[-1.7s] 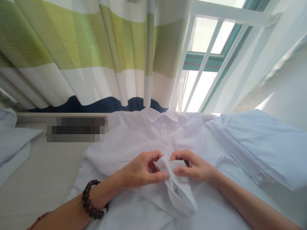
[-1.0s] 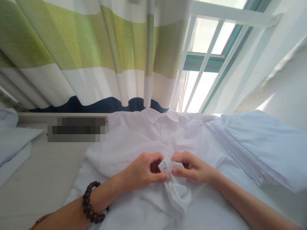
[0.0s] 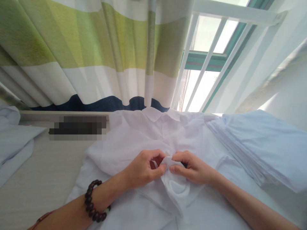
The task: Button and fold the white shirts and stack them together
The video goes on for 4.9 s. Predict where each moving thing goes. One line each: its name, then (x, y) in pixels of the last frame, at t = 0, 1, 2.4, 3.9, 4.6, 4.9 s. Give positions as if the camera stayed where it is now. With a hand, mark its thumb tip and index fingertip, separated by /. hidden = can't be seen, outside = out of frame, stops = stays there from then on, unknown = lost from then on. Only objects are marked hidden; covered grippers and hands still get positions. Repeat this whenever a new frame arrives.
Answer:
left hand: (167, 167)/(168, 168) (169, 171)/(166, 168) (166, 165)/(168, 164) (164, 164)/(166, 162) stops
right hand: (170, 168)/(178, 175) (170, 165)/(169, 157) (169, 162)/(173, 164) (168, 165)/(171, 166) (168, 163)/(167, 164) (167, 164)/(169, 166)

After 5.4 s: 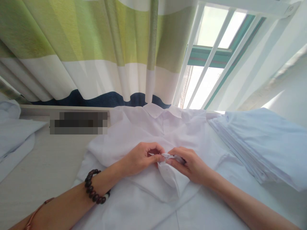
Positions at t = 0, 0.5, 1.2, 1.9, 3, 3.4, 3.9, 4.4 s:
right hand: (167, 161)/(169, 163) (171, 160)/(171, 162) (169, 161)/(170, 160) (169, 160)/(168, 162) (171, 158)/(170, 161) (171, 158)/(175, 164) (170, 160)/(173, 166) (174, 162)/(170, 164)

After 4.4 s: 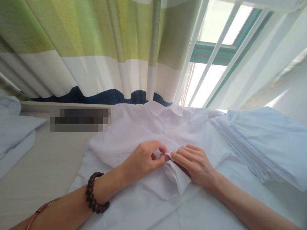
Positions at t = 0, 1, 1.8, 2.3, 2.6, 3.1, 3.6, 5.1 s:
white collared shirt: (158, 181) (158, 181) (160, 182) (159, 183) (159, 182) (158, 181) (159, 182) (169, 179)
left hand: (165, 157)/(166, 156) (161, 163)/(165, 163) (165, 159)/(166, 162) (165, 161)/(164, 166) (162, 156)/(165, 157) (166, 163)/(169, 159) (165, 159)/(170, 158) (149, 142)/(152, 128)
right hand: (175, 160)/(171, 162) (174, 166)/(168, 166) (170, 161)/(169, 158) (171, 162)/(169, 163) (174, 160)/(172, 162) (175, 161)/(172, 161) (178, 159)/(174, 159) (237, 176)/(233, 169)

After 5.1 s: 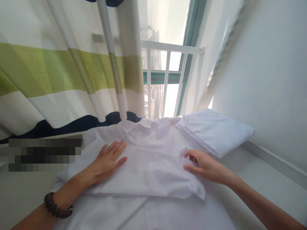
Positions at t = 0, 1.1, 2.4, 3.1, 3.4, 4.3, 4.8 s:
white collared shirt: (141, 185) (128, 188) (112, 192) (116, 190) (113, 190) (126, 192) (128, 194)
left hand: (124, 158)/(127, 145) (60, 185)/(67, 170) (52, 187)/(64, 173) (47, 188)/(63, 171) (60, 184)/(63, 170) (62, 177)/(76, 162) (81, 179)/(98, 167)
right hand: (186, 164)/(186, 161) (107, 155)/(106, 149) (73, 138)/(71, 136) (89, 136)/(90, 135) (83, 148)/(94, 147) (164, 166)/(172, 164) (179, 160)/(184, 162)

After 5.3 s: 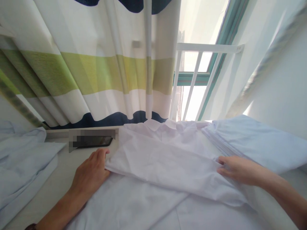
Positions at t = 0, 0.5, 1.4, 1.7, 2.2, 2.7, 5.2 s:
white collared shirt: (163, 188) (158, 188) (148, 185) (150, 185) (148, 185) (161, 188) (167, 194)
left hand: (105, 163)/(110, 155) (104, 169)/(105, 170) (99, 174)/(102, 176) (101, 171)/(106, 170) (99, 168)/(114, 162) (104, 167)/(114, 165) (113, 162)/(119, 153)
right hand: (220, 167)/(224, 169) (127, 139)/(130, 135) (118, 128)/(121, 125) (122, 128)/(124, 125) (125, 131)/(126, 126) (156, 150)/(154, 142) (224, 170)/(222, 181)

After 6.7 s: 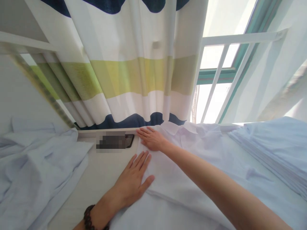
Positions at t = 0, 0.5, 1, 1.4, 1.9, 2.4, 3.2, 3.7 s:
white collared shirt: (182, 190) (182, 184) (179, 170) (179, 161) (188, 162) (197, 193) (204, 207) (196, 199)
left hand: (153, 176)/(151, 157) (153, 146)/(154, 141) unknown
right hand: (141, 142)/(135, 135) (170, 121)/(164, 120) (188, 121)/(193, 126) (185, 114)/(183, 114) (197, 109)/(195, 109) (255, 190)/(241, 185) (264, 222)/(237, 201) (240, 147)/(235, 144)

